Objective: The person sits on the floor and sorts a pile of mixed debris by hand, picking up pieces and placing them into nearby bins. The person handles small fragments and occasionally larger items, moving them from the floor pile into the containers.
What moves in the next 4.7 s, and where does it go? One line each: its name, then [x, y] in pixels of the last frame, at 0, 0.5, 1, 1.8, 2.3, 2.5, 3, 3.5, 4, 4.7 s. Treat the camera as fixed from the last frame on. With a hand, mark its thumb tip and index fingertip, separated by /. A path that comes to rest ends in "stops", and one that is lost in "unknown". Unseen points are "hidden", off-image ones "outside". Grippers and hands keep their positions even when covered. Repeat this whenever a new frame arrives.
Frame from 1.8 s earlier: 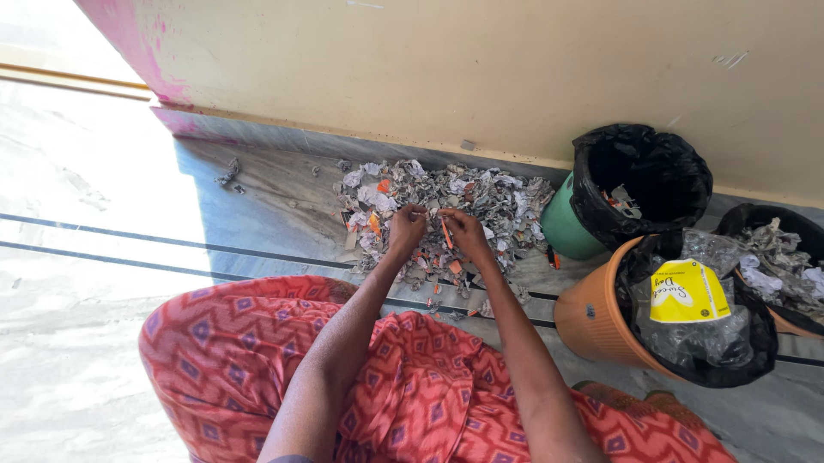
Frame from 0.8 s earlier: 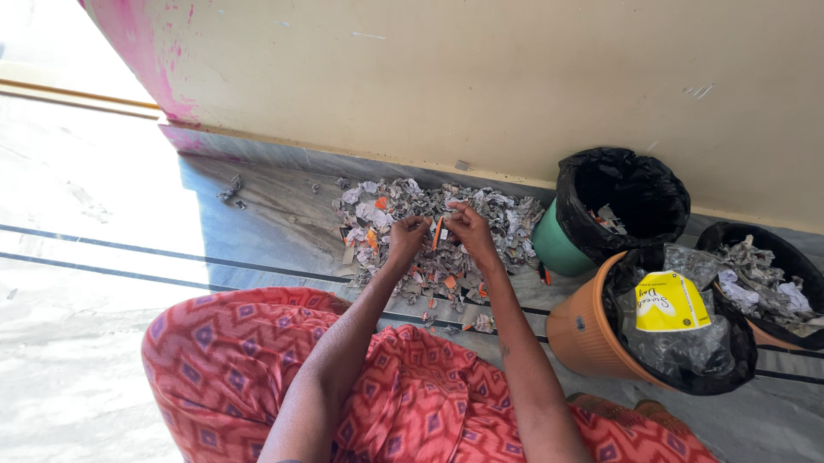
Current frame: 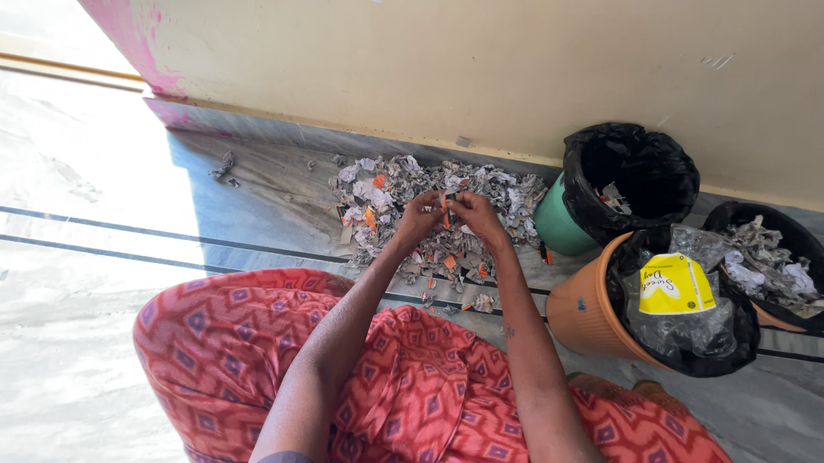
orange and grey cardboard strip: [447, 212] [618, 172] hidden hidden hidden hidden hidden hidden hidden hidden
small orange cardboard scrap: [449, 261] [449, 261] [449, 261] [484, 240] [493, 251] [480, 255] [474, 249] [466, 223] [446, 220] [443, 200]
left hand: [445, 210]/[445, 194] [435, 207]/[435, 201] [431, 208]/[434, 202] [432, 211]/[435, 208] [428, 232]/[428, 231] [433, 234]/[431, 233] [433, 235]/[432, 235] [447, 222]/[446, 226] [432, 209]/[435, 203] [431, 207]/[430, 197]
right hand: [450, 202]/[449, 206] [620, 162]/[636, 157] [479, 261]/[478, 257] [480, 236]/[480, 235] [484, 258]/[489, 255] [476, 254]/[477, 248] [476, 257]/[474, 245] [467, 217]/[466, 214] [449, 216]/[443, 210] [445, 212]/[435, 203]

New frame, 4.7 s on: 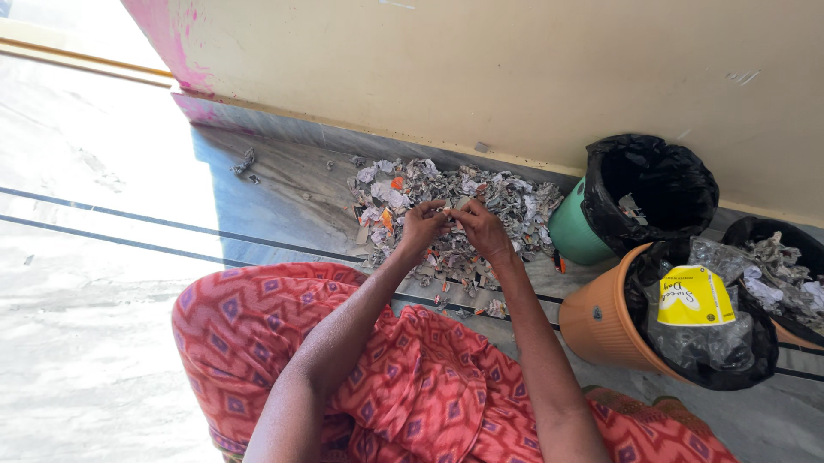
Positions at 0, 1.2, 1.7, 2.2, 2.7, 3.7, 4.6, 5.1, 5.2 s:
small orange cardboard scrap: [457, 207] [462, 206] [629, 194] hidden hidden hidden hidden hidden hidden
small dark printed scrap: hidden hidden hidden hidden hidden [482, 224] [484, 208] [467, 220] [467, 218]
left hand: [445, 213]/[444, 204] [458, 217]/[449, 194] [448, 213]/[446, 199] [439, 215]/[441, 204] [436, 212]/[439, 203] [379, 219]/[381, 211] [461, 210]/[460, 199] [461, 220]/[461, 219] [460, 221]/[459, 218]
right hand: [458, 219]/[449, 210] [466, 203]/[464, 203] [619, 182]/[644, 176] [511, 269]/[516, 268] [508, 290]/[513, 293] [470, 217]/[484, 207] [489, 209]/[491, 194] [469, 227]/[467, 213] [472, 219]/[469, 209]

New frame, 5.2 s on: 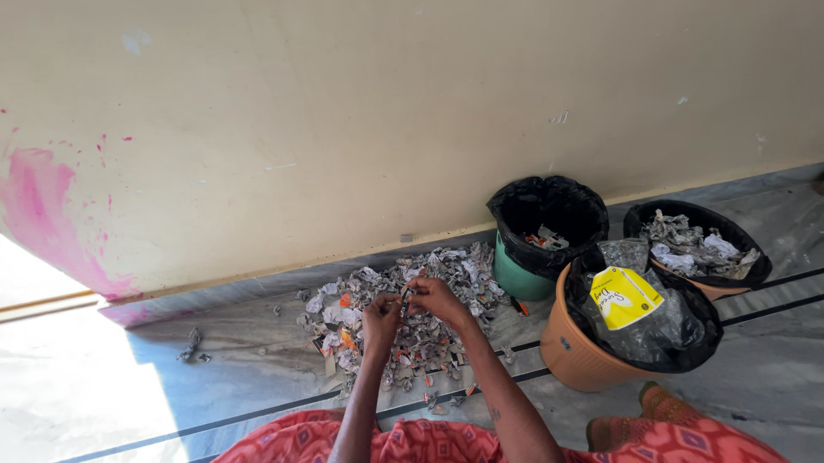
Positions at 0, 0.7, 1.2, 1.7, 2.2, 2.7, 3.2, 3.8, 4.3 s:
bunch of grey newspaper scraps: hidden hidden hidden hidden hidden [415, 295] [392, 311] [394, 297] [391, 307]
left hand: [399, 300]/[399, 298] [376, 294]/[377, 287] [381, 297]/[382, 290] [380, 302]/[382, 298] [381, 303]/[382, 299] [382, 308]/[382, 304] [382, 318]/[377, 313] [380, 303]/[375, 301] [381, 310]/[381, 304]
right hand: [410, 294]/[405, 286] [482, 227]/[483, 222] [454, 317]/[451, 305] [425, 294]/[428, 288] [404, 301]/[403, 278] [411, 300]/[413, 297] [389, 327]/[391, 301] [396, 295]/[393, 293] [388, 325]/[378, 299]

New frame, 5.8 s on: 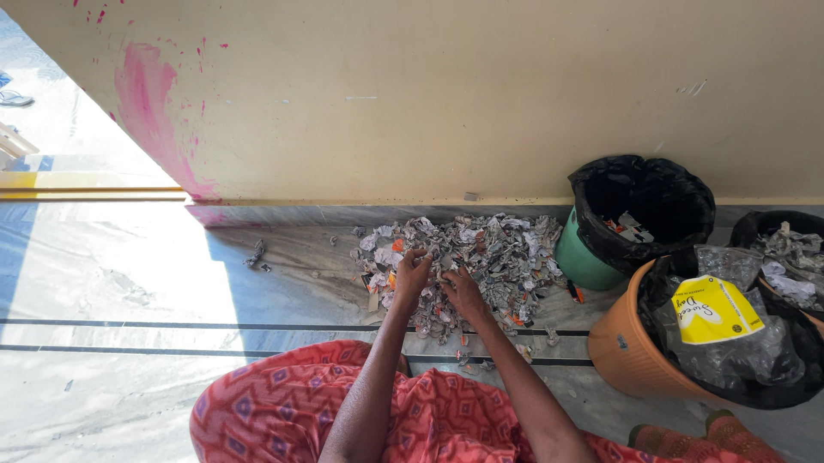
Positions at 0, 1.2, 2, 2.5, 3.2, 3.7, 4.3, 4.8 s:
bunch of grey newspaper scraps: [427, 262] [454, 254] [431, 254] [448, 250] [472, 233] outside hidden hidden
left hand: [430, 258]/[427, 253] [448, 263]/[448, 244] [439, 251]/[438, 242] [444, 251]/[442, 238] [465, 261]/[440, 222] [433, 255]/[429, 242] [429, 254]/[425, 246] [432, 281]/[425, 268]
right hand: [441, 286]/[443, 274] [466, 241]/[455, 242] [465, 247]/[465, 241] [458, 246]/[466, 235] [462, 237]/[458, 231] outside [789, 298]/[812, 265] [651, 226]/[655, 200]

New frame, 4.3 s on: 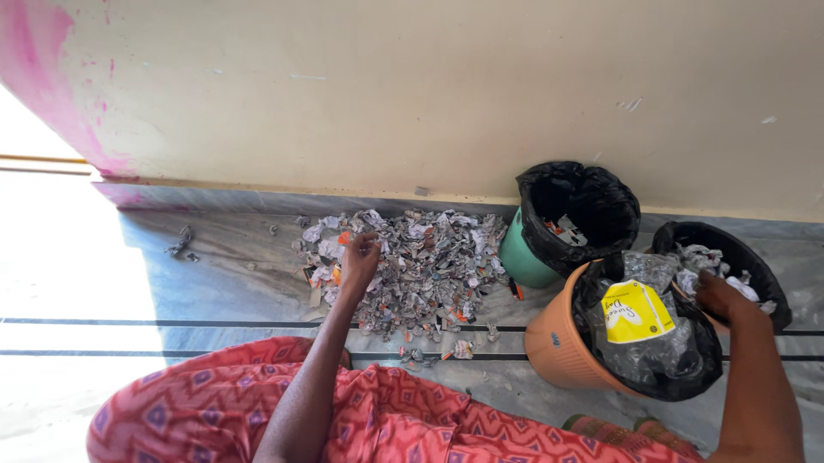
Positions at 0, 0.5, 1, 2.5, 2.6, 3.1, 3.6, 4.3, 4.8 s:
crumpled grey and orange paper wad: [463, 349] [463, 349] [463, 341] [407, 266] [406, 266] [419, 257] [539, 195] hidden hidden
left hand: [379, 244]/[374, 235] [380, 271]/[373, 258] [375, 259]/[368, 247] [406, 271]/[403, 269] [407, 272]/[406, 264] [423, 277]/[414, 241] [408, 257]/[412, 243] [399, 248]/[402, 240] [381, 243]/[382, 235]
right hand: [686, 288]/[703, 260] [587, 222]/[591, 199] [460, 337]/[453, 325] [420, 269]/[412, 262] [416, 264]/[409, 261] [415, 253]/[410, 246] [539, 194]/[535, 188] [727, 217]/[751, 209] [447, 258]/[444, 243]

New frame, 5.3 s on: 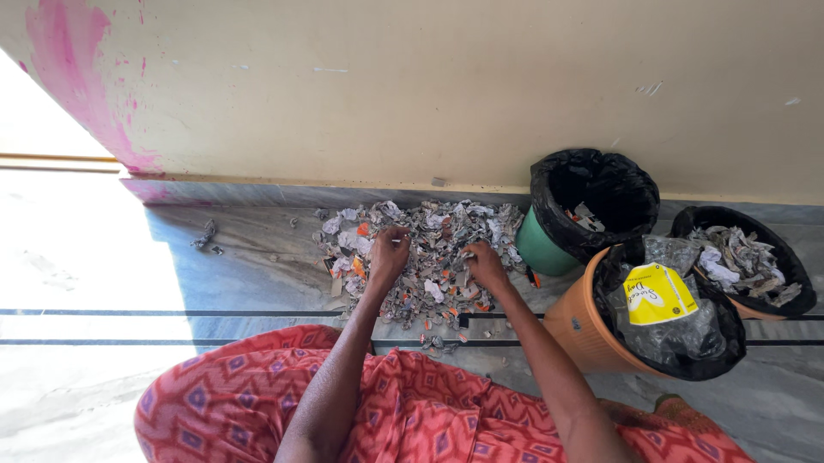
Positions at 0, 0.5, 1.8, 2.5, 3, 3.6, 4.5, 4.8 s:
crumpled white newspaper piece: [466, 261] [443, 243] [588, 184] hidden hidden hidden hidden hidden
flat grey cardboard scrap: hidden hidden hidden hidden hidden [462, 290] [461, 268] [461, 278]
left hand: [405, 239]/[406, 232] [439, 254]/[428, 237] [414, 247]/[415, 241] [411, 241]/[413, 235] [417, 249]/[416, 244] [417, 251]/[415, 247] [408, 269]/[410, 265] [415, 277]/[416, 266]
right hand: [466, 261]/[461, 252] [454, 245]/[445, 232] [591, 194]/[589, 181] [697, 254]/[701, 246] [559, 187]/[554, 181] [469, 298]/[461, 285] [458, 253]/[456, 249] [457, 289]/[458, 270]

